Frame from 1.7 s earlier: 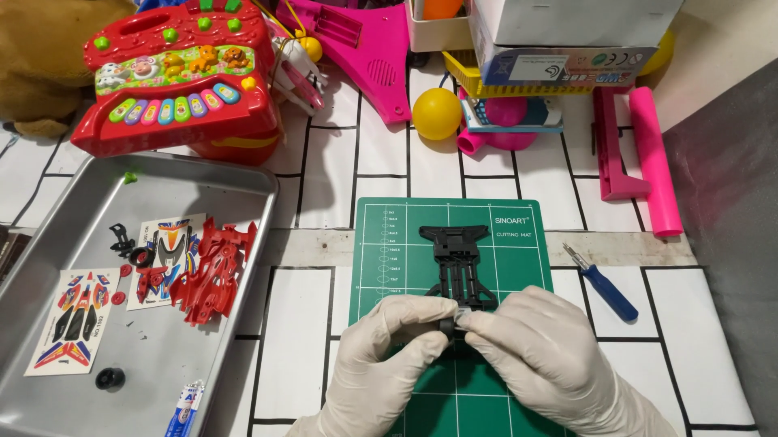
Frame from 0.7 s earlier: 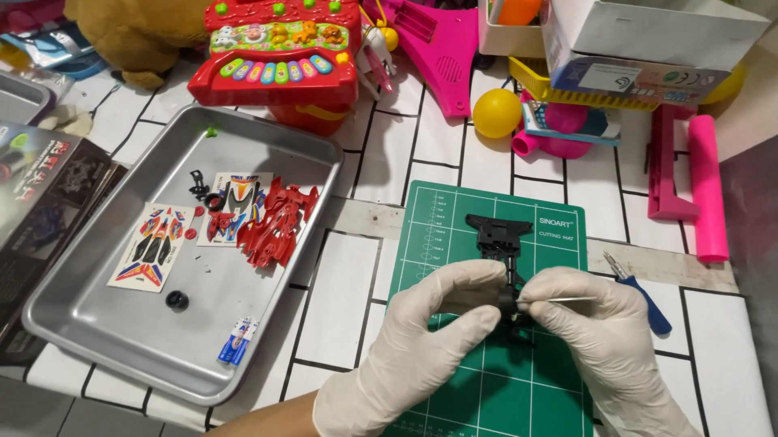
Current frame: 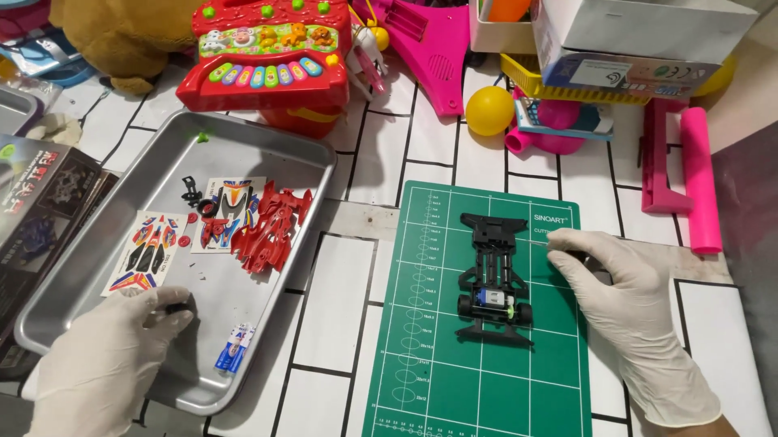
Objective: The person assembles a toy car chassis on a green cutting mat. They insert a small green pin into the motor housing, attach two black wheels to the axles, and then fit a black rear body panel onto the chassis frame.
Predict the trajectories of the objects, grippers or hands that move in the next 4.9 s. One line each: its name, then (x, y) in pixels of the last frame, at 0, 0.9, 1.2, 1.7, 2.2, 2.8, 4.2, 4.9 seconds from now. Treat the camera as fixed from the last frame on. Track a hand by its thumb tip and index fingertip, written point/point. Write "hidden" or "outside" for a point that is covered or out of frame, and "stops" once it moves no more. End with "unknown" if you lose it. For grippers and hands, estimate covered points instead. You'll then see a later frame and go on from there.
black wheel with metal axle: (571, 252) hidden hidden hidden (539, 252) stops
left hand: (185, 319)/(185, 303) (461, 251)/(464, 236) (465, 245)/(469, 228) (469, 246)/(472, 230) (469, 250)/(472, 233) (467, 250)/(472, 235) (468, 250)/(478, 232) (468, 249)/(482, 231)
right hand: (550, 257)/(551, 239) (551, 245)/(544, 239) (550, 247)/(542, 241) (541, 251)/(536, 245) (532, 266)/(532, 242) (533, 267)/(533, 239) (538, 266)/(539, 240) (542, 264)/(542, 240)

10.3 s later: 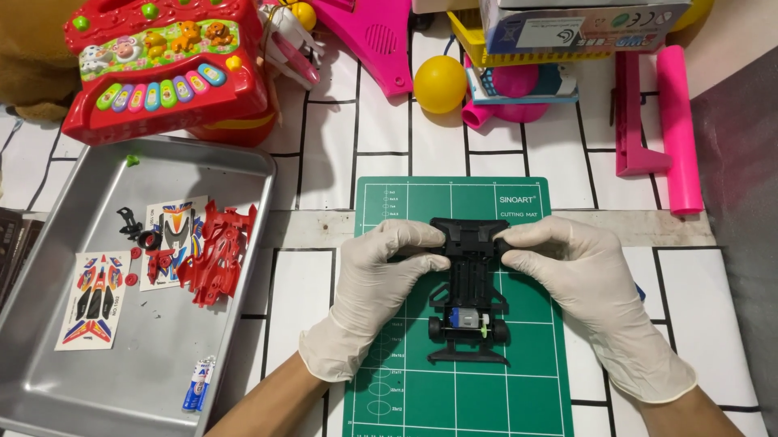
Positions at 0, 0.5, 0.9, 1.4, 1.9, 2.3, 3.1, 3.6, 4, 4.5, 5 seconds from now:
black toy car chassis: (469, 289) (472, 290) (472, 290) (470, 290) (473, 284) (482, 293) (491, 289) (489, 292) (484, 291) (481, 295) (481, 305)
black wheel with metal axle: (502, 248) (504, 247) (504, 247) (503, 248) (509, 245) (523, 254) (529, 246) (527, 248) (522, 249) (518, 254) (514, 262)
black wheel hub: (438, 250) (439, 251) (439, 249) (438, 250) (445, 245) (453, 256) (461, 241) (459, 245) (454, 246) (452, 251) (451, 261)
black rubber tire: (148, 240) (148, 240) (148, 240) (148, 240) (148, 240) (148, 240) (153, 231) (190, 233) (425, 247) (441, 253) (440, 264)
left hand: (449, 264)/(439, 240) (451, 264)/(442, 237) (447, 261)/(442, 235) (446, 262)/(443, 238) (450, 259)/(443, 230) (461, 267)/(455, 241) (171, 242)/(156, 231) (211, 251)/(201, 218) (425, 257)/(429, 230) (440, 266)/(436, 238) (441, 272)/(434, 246)
right hand: (502, 258)/(506, 238) (505, 254)/(509, 235) (505, 254)/(508, 236) (504, 253)/(506, 237) (511, 246)/(518, 190) (474, 263)/(492, 211) (471, 253)/(493, 213) (468, 252)/(490, 214) (461, 255)/(485, 218) (457, 258)/(479, 204) (454, 265)/(473, 211)

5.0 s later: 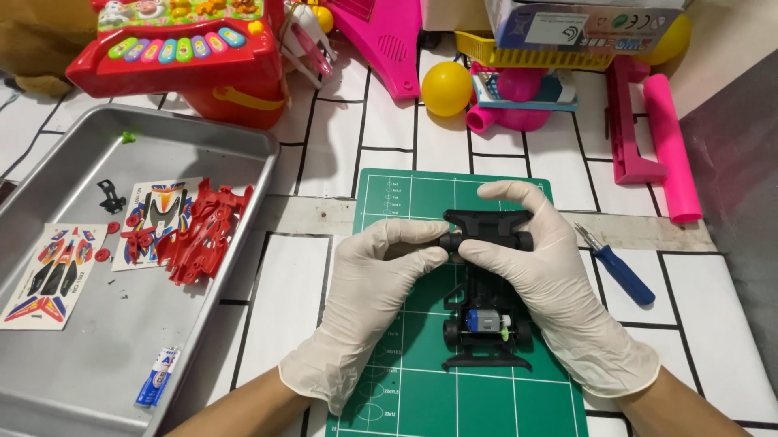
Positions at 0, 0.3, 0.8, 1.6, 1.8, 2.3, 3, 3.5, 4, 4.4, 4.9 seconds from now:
black toy car chassis: (487, 289) (485, 290) (484, 292) (484, 296) (482, 296) (481, 298) (479, 297) (478, 297) (478, 303) stops
black wheel with metal axle: (524, 242) (522, 240) (522, 241) (527, 248) (527, 249) (524, 251) (522, 252) (524, 254) (521, 258) stops
left hand: (446, 252)/(440, 224) (445, 256)/(438, 228) (449, 258)/(440, 230) (450, 264)/(446, 233) (449, 264)/(443, 232) (446, 260)/(444, 231) (439, 255)/(438, 234) (448, 261)/(439, 230) (446, 267)/(440, 235) (446, 272)/(439, 243) (445, 272)/(440, 244)
right hand: (461, 243)/(481, 191) (459, 246)/(479, 196) (460, 247)/(480, 198) (461, 254)/(485, 199) (459, 254)/(485, 202) (459, 252)/(483, 197) (462, 252)/(485, 189) (462, 255)/(487, 191) (458, 260)/(485, 198) stops

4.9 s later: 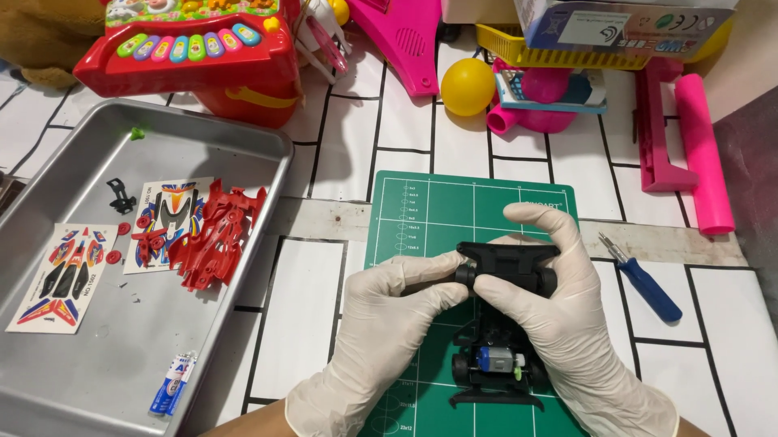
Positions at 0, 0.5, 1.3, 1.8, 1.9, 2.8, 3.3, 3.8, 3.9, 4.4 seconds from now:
black toy car chassis: (501, 325) (501, 328) (508, 326) (502, 329) (506, 326) (498, 328) (493, 332) (500, 321) (498, 321) (483, 307)
black wheel with metal axle: (547, 282) (546, 281) (546, 275) (542, 280) (545, 276) (544, 285) (541, 291) (542, 275) (539, 275) (521, 264)
black rubber tire: (464, 276) (465, 276) (469, 277) (465, 280) (467, 279) (466, 276) (464, 281) (467, 272) (463, 271) (446, 259)
left hand: (464, 291)/(459, 260) (465, 293)/(461, 262) (458, 289)/(466, 264) (459, 292)/(464, 271) (463, 290)/(466, 270) (458, 288)/(457, 266) (457, 295)/(457, 275) (461, 287)/(459, 259) (467, 288)/(461, 248) (450, 271)/(451, 247)
right hand: (478, 282)/(509, 216) (480, 286)/(510, 228) (484, 284)/(503, 219) (481, 287)/(503, 226) (485, 285)/(502, 223) (480, 285)/(506, 235) (478, 290)/(505, 239) (485, 279)/(501, 221) (486, 277)/(498, 219) (516, 241)/(497, 229)

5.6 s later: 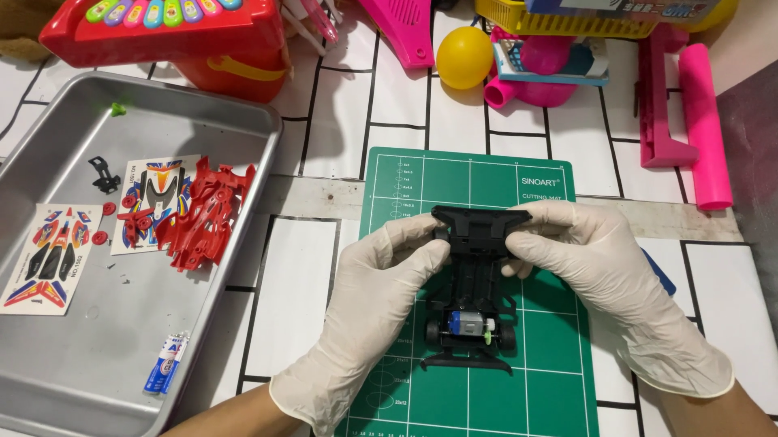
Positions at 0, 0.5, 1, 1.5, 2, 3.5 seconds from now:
left hand: (443, 247)/(443, 224) (442, 244)/(440, 219) (459, 269)/(445, 220) (447, 249)/(434, 208) (440, 245)/(426, 199) (441, 250)/(447, 210)
right hand: (506, 241)/(498, 225) (514, 244)/(507, 220) (514, 252)/(511, 215) (522, 238)/(515, 206) (520, 239)/(516, 206) (520, 220)/(515, 196)

